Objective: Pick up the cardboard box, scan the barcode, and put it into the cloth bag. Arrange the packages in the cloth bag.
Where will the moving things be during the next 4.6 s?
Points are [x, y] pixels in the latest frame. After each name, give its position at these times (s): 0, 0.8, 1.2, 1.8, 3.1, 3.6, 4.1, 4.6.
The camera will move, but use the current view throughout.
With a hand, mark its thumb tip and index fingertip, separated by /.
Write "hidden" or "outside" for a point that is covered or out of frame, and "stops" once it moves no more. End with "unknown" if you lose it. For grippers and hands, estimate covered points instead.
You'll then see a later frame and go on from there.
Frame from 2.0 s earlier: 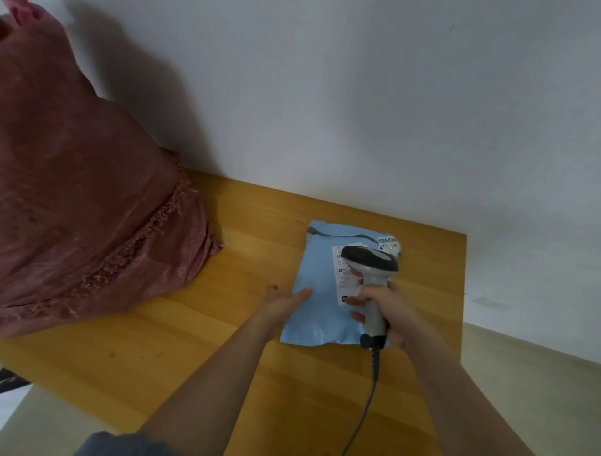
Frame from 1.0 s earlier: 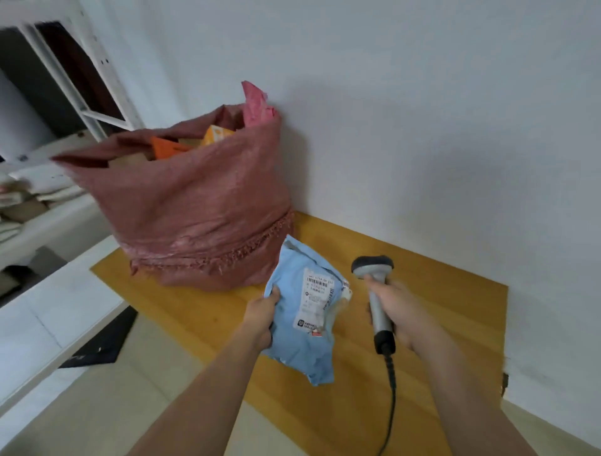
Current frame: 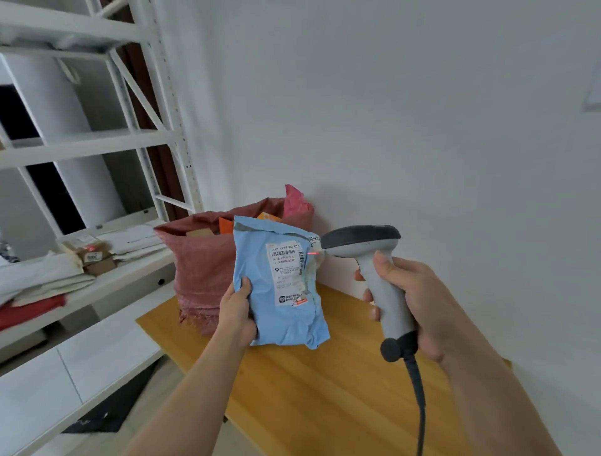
light blue mailer package: [280, 282] [309, 276] [240, 224] [230, 207] [238, 221] stops
gray handheld barcode scanner: [379, 279] [440, 251] [323, 220] [260, 202] [374, 290] [412, 420] outside outside
left hand: [250, 277]/[257, 273] [281, 270]/[286, 267] [222, 235]/[214, 220] [215, 215]/[214, 202] [312, 278]/[322, 278] [340, 367]/[350, 368] [351, 393]/[360, 394] [354, 395]/[362, 395]
right hand: [369, 254]/[353, 273] [424, 231]/[396, 255] [331, 214]/[316, 223] [279, 203]/[278, 209] [376, 281]/[367, 289] [411, 420]/[417, 402] outside outside

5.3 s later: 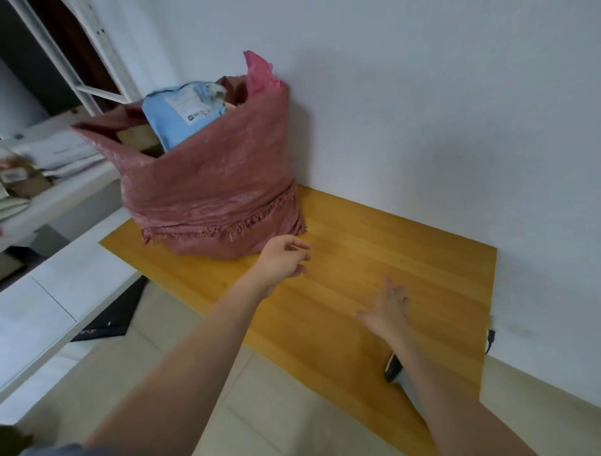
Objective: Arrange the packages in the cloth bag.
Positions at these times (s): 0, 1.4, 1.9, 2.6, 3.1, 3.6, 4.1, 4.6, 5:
reddish woven cloth sack: [211, 174] [217, 197] [213, 205] [208, 174] [213, 169] [221, 176] [200, 153] [193, 137] [209, 155]
left hand: [302, 251]/[310, 248] [145, 84]/[139, 79] [167, 103]/[161, 108] [137, 46]/[138, 44] [148, 55]/[137, 59] [158, 73]/[172, 82] [124, 10]/[141, 17] outside [152, 79]/[175, 68]
right hand: [354, 309]/[388, 273] [243, 101]/[283, 96] [259, 104]/[299, 105] [245, 46]/[234, 60] [241, 49]/[248, 73] [239, 93]/[269, 107] [218, 40]/[209, 33] outside [219, 73]/[220, 60]

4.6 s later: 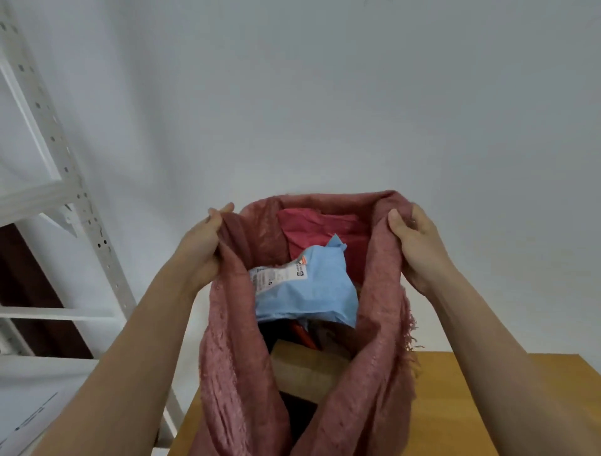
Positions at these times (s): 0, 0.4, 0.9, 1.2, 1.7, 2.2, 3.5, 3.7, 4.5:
reddish woven cloth sack: [310, 357] [309, 368] [310, 370] [313, 366] [316, 376] [315, 368] [295, 384] [300, 382] [308, 385]
left hand: [216, 209]/[239, 208] [253, 299]/[279, 278] [239, 292]/[263, 290] [260, 298]/[274, 284] [260, 301]/[262, 307] [232, 264]/[241, 268] [302, 336]/[295, 328] [313, 403]/[303, 384] [311, 330]/[314, 327]
right hand: [387, 213]/[382, 216] [368, 278]/[364, 264] [386, 296]/[359, 298] [355, 297]/[345, 276] [362, 297]/[376, 294] [376, 257]/[393, 258] [364, 265]/[384, 245] [371, 271]/[385, 248] [376, 302]/[375, 289]

